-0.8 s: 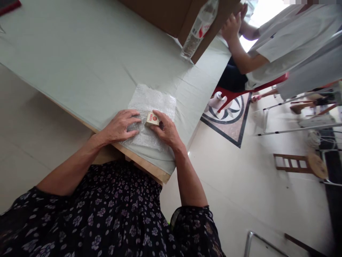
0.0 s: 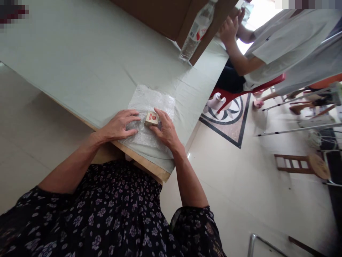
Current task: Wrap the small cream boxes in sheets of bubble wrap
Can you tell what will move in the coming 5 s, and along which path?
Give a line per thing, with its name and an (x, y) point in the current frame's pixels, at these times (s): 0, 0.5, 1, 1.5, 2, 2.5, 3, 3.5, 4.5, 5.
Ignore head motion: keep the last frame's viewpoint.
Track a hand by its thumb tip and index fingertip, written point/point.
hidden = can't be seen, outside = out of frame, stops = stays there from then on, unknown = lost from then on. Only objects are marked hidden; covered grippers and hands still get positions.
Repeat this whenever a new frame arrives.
sheet of bubble wrap: (150, 119) (150, 117) (153, 108) (153, 108) (154, 109) (154, 108) (153, 109) (153, 107) (161, 106) (162, 113)
left hand: (137, 130)/(142, 121) (133, 144)/(140, 129) (150, 120)/(146, 121) (151, 116)/(145, 118) (152, 117)/(145, 118) (144, 116)/(142, 117) (133, 113)/(128, 109) (135, 113)/(128, 104) (147, 114)/(148, 112) (153, 118)/(151, 117)
right hand: (151, 126)/(151, 109) (153, 139)/(149, 141) (159, 117)/(158, 120) (158, 114)/(158, 118) (165, 112)/(164, 115) (149, 124)/(147, 117) (146, 121)/(147, 119) (145, 121)/(147, 119) (147, 120)/(148, 118) (174, 128)/(180, 121)

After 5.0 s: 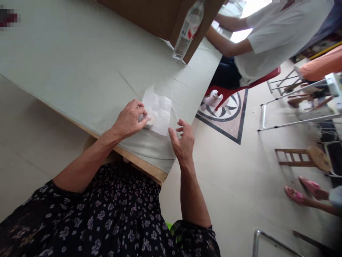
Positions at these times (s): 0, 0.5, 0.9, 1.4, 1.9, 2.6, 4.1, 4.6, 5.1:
small cream box with red logo: (149, 123) (152, 124) (152, 124) hidden hidden (152, 124) (152, 129) (152, 126) (150, 127)
sheet of bubble wrap: (157, 113) (157, 114) (157, 113) (156, 113) (156, 114) (152, 110) (152, 129) (152, 126) (150, 124)
left hand: (148, 118)/(147, 117) (150, 123)/(150, 121) (149, 123)/(150, 122) (150, 124)/(151, 123) (150, 125)/(153, 125) (150, 125)/(150, 116) (147, 126)/(148, 108) (140, 131)/(150, 116) (147, 121)/(146, 124)
right hand: (170, 128)/(176, 120) (159, 121)/(170, 111) (158, 120)/(166, 108) (158, 117)/(168, 108) (156, 120)/(165, 108) (156, 126)/(153, 107) (153, 128)/(145, 125) (152, 126)/(146, 120) (152, 116)/(153, 119)

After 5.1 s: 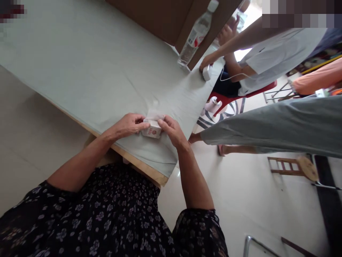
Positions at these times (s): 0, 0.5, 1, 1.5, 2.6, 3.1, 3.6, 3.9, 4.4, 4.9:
small cream box with red logo: (153, 130) (149, 133) (147, 134) (147, 134) (145, 130) (146, 129) (148, 123) (149, 124) (148, 122) (148, 126)
sheet of bubble wrap: (153, 127) (150, 126) (148, 127) (148, 127) (145, 129) (146, 129) (148, 122) stops
left hand: (150, 125)/(148, 127) (149, 123)/(147, 111) (148, 125)/(148, 111) (147, 126)/(148, 113) (141, 119)/(142, 113) (137, 136)/(142, 110) (142, 129)/(143, 106) (143, 129)/(144, 106) (145, 128)/(144, 108) (150, 128)/(148, 108)
right hand: (156, 120)/(155, 122) (150, 129)/(155, 116) (150, 128)/(153, 117) (150, 114)/(150, 109) (153, 134)/(149, 134) (142, 140)/(150, 115) (150, 131)/(158, 114) (155, 128)/(156, 120) (150, 122)/(148, 123) (157, 108)/(153, 110)

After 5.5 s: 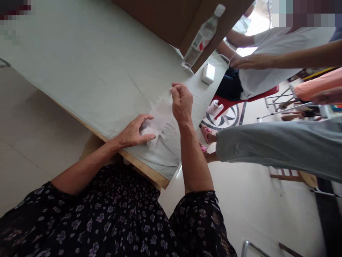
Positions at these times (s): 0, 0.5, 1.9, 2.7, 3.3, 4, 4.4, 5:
small cream box with red logo: (149, 132) (150, 132) (152, 132) (150, 132) (150, 132) (155, 125) (155, 127) (170, 122)
left hand: (154, 137)/(155, 119) (152, 134)/(155, 124) (155, 125)/(152, 115) (133, 111)/(132, 108) (133, 111)/(129, 103) (136, 106)/(137, 100) (141, 125)/(145, 124) (145, 138)/(148, 122)
right hand: (172, 87)/(169, 92) (182, 106)/(173, 106) (172, 122)/(171, 118) (173, 122)/(174, 118) (173, 121)/(172, 118) (179, 119)/(179, 116) (164, 139)/(157, 144) (162, 126)/(164, 117)

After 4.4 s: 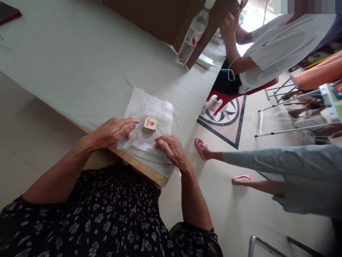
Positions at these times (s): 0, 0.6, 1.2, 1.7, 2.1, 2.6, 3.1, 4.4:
small cream box with red logo: (150, 126) (165, 119) (185, 117) (185, 117) (181, 119) (182, 118) (150, 121) (148, 121)
left hand: (135, 124)/(141, 123) (143, 137)/(145, 121) (146, 133)/(149, 117) (145, 139)/(147, 120) (145, 138)/(146, 117) (146, 139)/(146, 114) (146, 138)/(146, 112) (135, 150)/(141, 132)
right hand: (160, 137)/(154, 143) (158, 124)/(160, 115) (165, 122)/(165, 113) (154, 120)/(158, 111) (175, 119)/(180, 109) (178, 118)/(186, 109) (149, 128)/(150, 112) (150, 142)/(146, 143)

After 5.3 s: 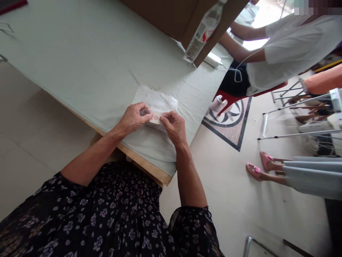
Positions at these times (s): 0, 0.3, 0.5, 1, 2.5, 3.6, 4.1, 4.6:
sheet of bubble wrap: (156, 109) (155, 111) (155, 111) (155, 109) (155, 110) (162, 111) (162, 113) (164, 114)
left hand: (153, 116)/(149, 116) (152, 117)/(147, 118) (151, 117)/(145, 118) (151, 117)/(145, 118) (141, 116)/(136, 117) (148, 118)/(154, 117) (151, 120)/(154, 121) (152, 121)/(155, 120)
right hand: (160, 117)/(160, 118) (160, 119)/(161, 122) (161, 118)/(163, 124) (153, 119)/(150, 121) (149, 123)/(149, 122) (152, 123)/(152, 115) (158, 126)/(157, 117) (170, 121)/(176, 117)

